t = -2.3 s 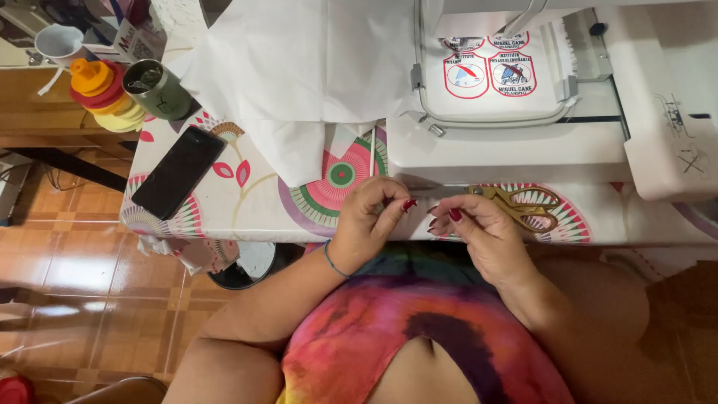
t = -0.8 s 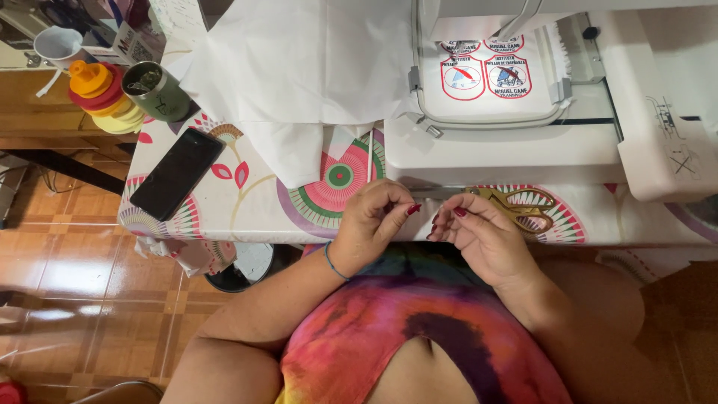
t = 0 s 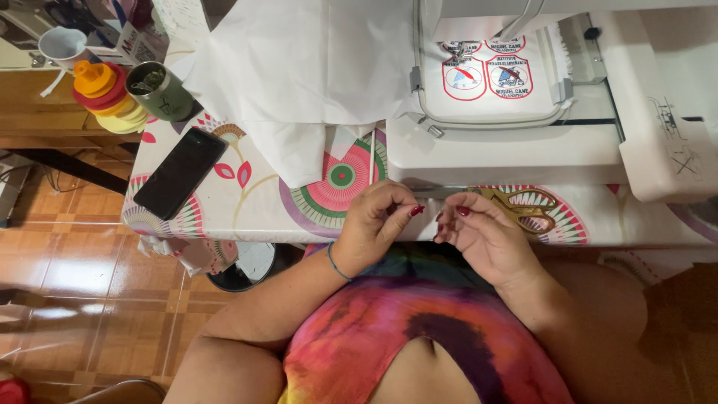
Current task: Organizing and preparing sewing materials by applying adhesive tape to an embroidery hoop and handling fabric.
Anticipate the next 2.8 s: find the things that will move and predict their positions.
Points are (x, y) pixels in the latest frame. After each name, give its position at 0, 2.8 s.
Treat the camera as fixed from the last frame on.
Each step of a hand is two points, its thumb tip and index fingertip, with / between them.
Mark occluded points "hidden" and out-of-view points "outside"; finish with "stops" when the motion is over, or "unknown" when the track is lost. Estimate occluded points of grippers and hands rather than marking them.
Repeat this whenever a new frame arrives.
left hand: (417, 207)/(416, 208) outside

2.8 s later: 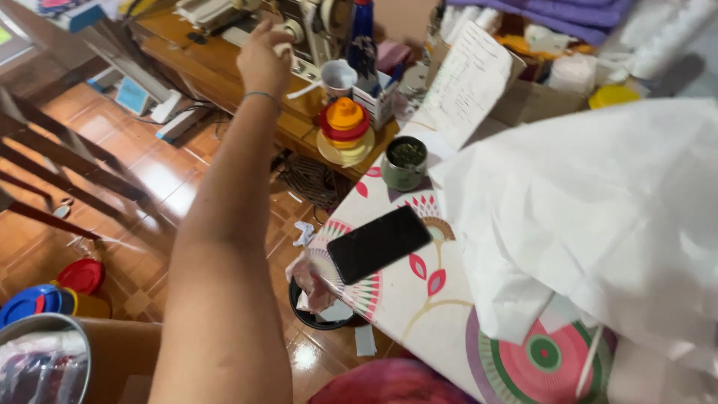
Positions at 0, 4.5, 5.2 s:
white fabric: (595, 213) (665, 237) (642, 227)
white-framed eyeglasses: hidden outside (523, 379)
left hand: (292, 46)/(289, 54) (650, 223)/(585, 146) (604, 201)/(534, 131)

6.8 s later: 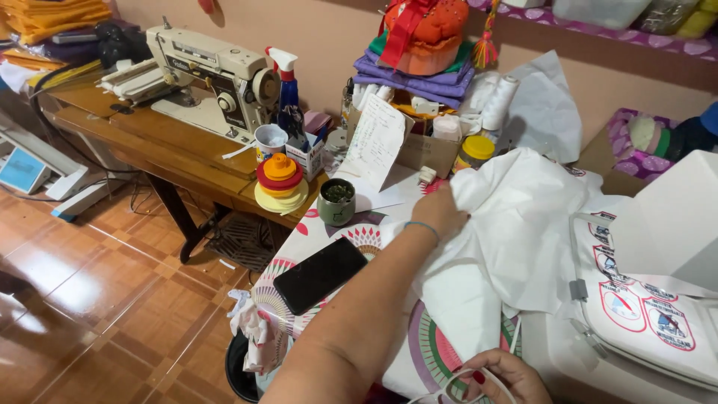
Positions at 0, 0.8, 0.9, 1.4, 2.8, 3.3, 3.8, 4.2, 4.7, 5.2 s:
white fabric: (505, 230) (475, 237) stops
white-framed eyeglasses: (460, 389) (515, 389) outside outside hidden hidden hidden (384, 301) stops
left hand: (464, 215)/(449, 194) outside/(467, 305) outside/(499, 376) outside (465, 108)/(470, 98) (455, 96)/(471, 68) (450, 81)/(469, 66) (430, 89)/(449, 74) (386, 86)/(401, 86) (406, 78)/(417, 68)
right hand: (477, 376)/(468, 370) outside outside outside unknown

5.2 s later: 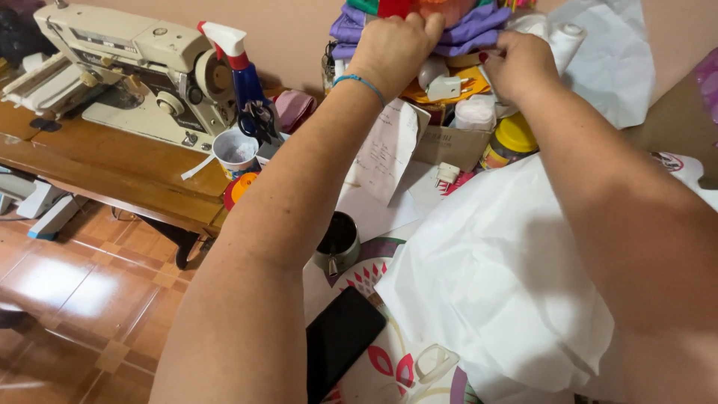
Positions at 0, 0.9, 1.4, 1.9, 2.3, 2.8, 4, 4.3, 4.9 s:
roll of masking tape: hidden (467, 63) (500, 65) (504, 74) outside outside outside outside outside
stack of folded purple fabric topped with an orange pincushion: (421, 31) (414, 28) (422, 38) (431, 51) (431, 51) hidden hidden hidden hidden
left hand: (408, 42)/(424, 27) (421, 39)/(427, 43) (430, 81)/(433, 28) (411, 94)/(435, 29) outside outside outside outside outside
right hand: (486, 57)/(483, 55) (470, 69)/(483, 51) (514, 67)/(520, 66) (531, 83)/(526, 92) outside outside outside outside outside

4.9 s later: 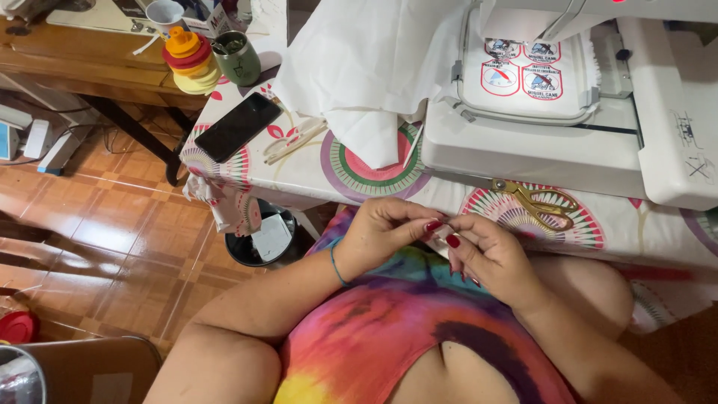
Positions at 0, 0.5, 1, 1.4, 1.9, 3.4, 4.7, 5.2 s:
roll of masking tape: (440, 239) (445, 262) (452, 250) (443, 250) (423, 230) (421, 224) hidden hidden
left hand: (435, 223)/(440, 215) (400, 190)/(408, 181) (326, 182)/(324, 186) (334, 180)/(331, 163) (414, 258)/(398, 223) (432, 252)/(448, 224) unknown
right hand: (456, 238)/(444, 231) (459, 243)/(452, 247) (468, 236)/(465, 238) (457, 237)/(453, 236) (446, 249)/(437, 226) (441, 237)/(442, 235) unknown

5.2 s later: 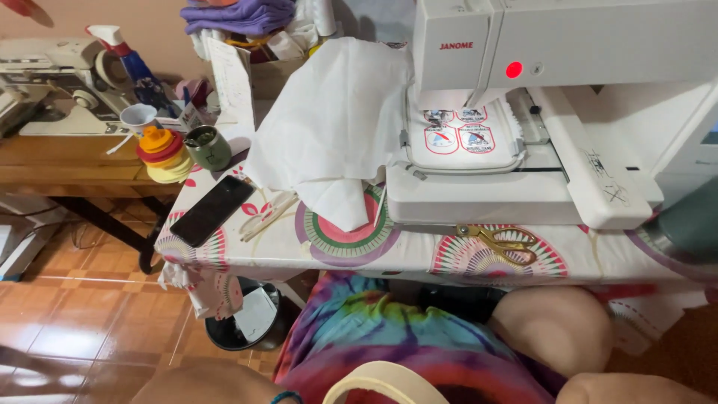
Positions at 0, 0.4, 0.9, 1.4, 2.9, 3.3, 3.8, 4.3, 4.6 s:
roll of masking tape: hidden (325, 349) (267, 310) (271, 308) (280, 297) (281, 300) (282, 233) stops
strip of masking tape: hidden hidden (327, 219) (281, 199) (303, 230) (299, 232) (345, 216) (358, 237) (360, 258)

